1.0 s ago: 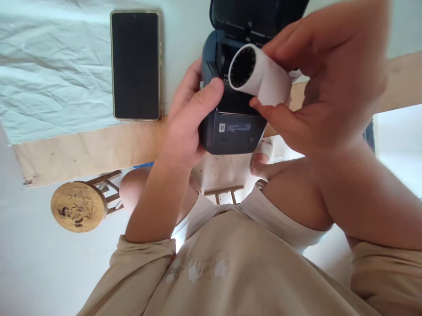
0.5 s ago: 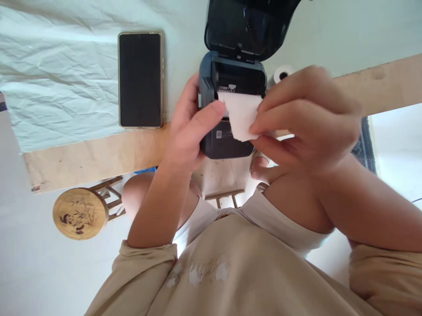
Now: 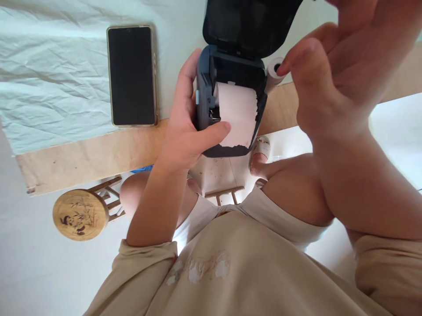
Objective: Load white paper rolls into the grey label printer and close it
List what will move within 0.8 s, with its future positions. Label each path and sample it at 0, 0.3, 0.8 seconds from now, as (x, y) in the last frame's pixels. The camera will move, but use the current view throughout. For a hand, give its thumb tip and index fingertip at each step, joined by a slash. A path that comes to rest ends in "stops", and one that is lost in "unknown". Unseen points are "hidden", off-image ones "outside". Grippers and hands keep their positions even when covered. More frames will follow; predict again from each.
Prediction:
white paper roll with wide core: (236, 105) (233, 132) (236, 136)
left hand: (229, 129)/(215, 53) (229, 123)/(210, 51) (226, 91)/(225, 82)
right hand: (313, 39)/outside (252, 128)/(251, 94) (247, 128)/(262, 47)

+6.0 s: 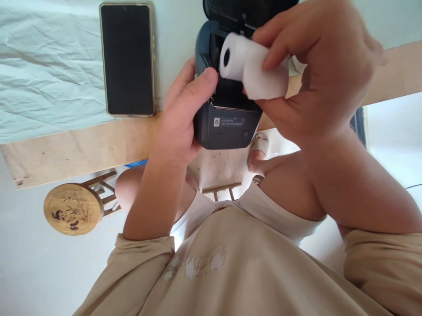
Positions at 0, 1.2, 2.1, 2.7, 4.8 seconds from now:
grey label printer: (228, 86) (236, 78) (236, 85) (235, 87) (231, 85)
white paper roll with narrow core: (254, 65) (236, 97) (235, 128) (234, 125) (237, 82)
left hand: (213, 60)/(226, 63) (225, 136)/(210, 33) (226, 111)/(222, 51) (227, 108)/(219, 57) (208, 60)/(226, 62)
right hand: (257, 84)/(257, 74) (296, 64)/(299, 3) (252, 112)/(256, 31) (249, 112)/(256, 33) outside/(300, 42)

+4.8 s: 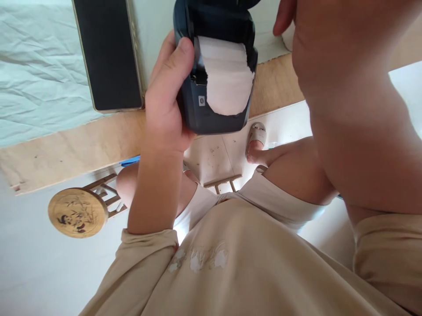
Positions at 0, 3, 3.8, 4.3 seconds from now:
grey label printer: (216, 67) (208, 60) (215, 62) (213, 62)
white paper roll with wide core: (288, 39) (243, 14) (223, 76) (222, 102)
white paper roll with narrow core: (223, 63) hidden (264, 58) (264, 58)
left hand: (188, 39)/(208, 41) (188, 38)/(198, 27) (217, 95)/(188, 16) (215, 96)/(188, 16)
right hand: outside/(286, 14) (242, 50)/outside (272, 30)/outside (232, 96)/(244, 53)

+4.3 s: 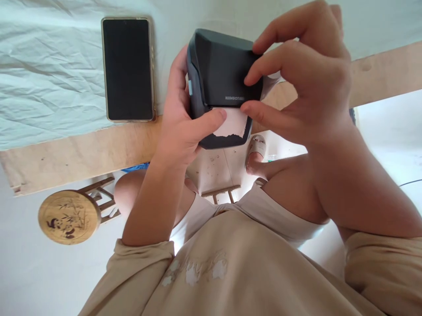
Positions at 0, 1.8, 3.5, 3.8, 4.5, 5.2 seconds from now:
white paper roll with wide core: (229, 121) hidden hidden (290, 68) stops
white paper roll with narrow core: (270, 83) (270, 83) (270, 83) (270, 83) (279, 81) (297, 72)
right hand: (240, 117)/(251, 80) (264, 87)/(267, 47) unknown

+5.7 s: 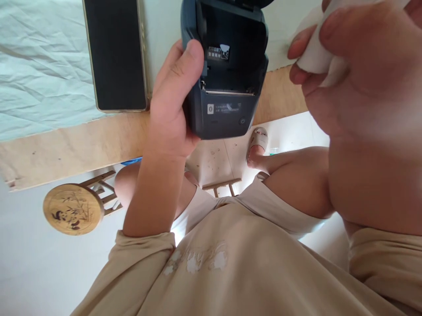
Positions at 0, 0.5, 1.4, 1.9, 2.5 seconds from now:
white paper roll with narrow core: (326, 46) (238, 46) hidden (238, 78) (233, 129)
left hand: (189, 28)/(215, 50) (195, 33)/(216, 56) (223, 84)/(213, 45) (223, 112)/(202, 20) (222, 83)/(219, 41)
right hand: (332, 21)/outside (256, 75)/(240, 13) (242, 125)/(237, 111) unknown

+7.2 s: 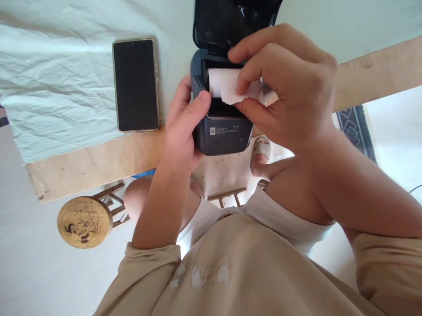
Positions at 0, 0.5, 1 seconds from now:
white paper roll with wide core: (234, 84) (227, 107) (232, 132)
left hand: (206, 82)/(213, 76) (228, 116)/(211, 76) (229, 119)/(214, 73)
right hand: (250, 94)/(244, 90) (240, 136)/(241, 117) (337, 44)/(290, 21)

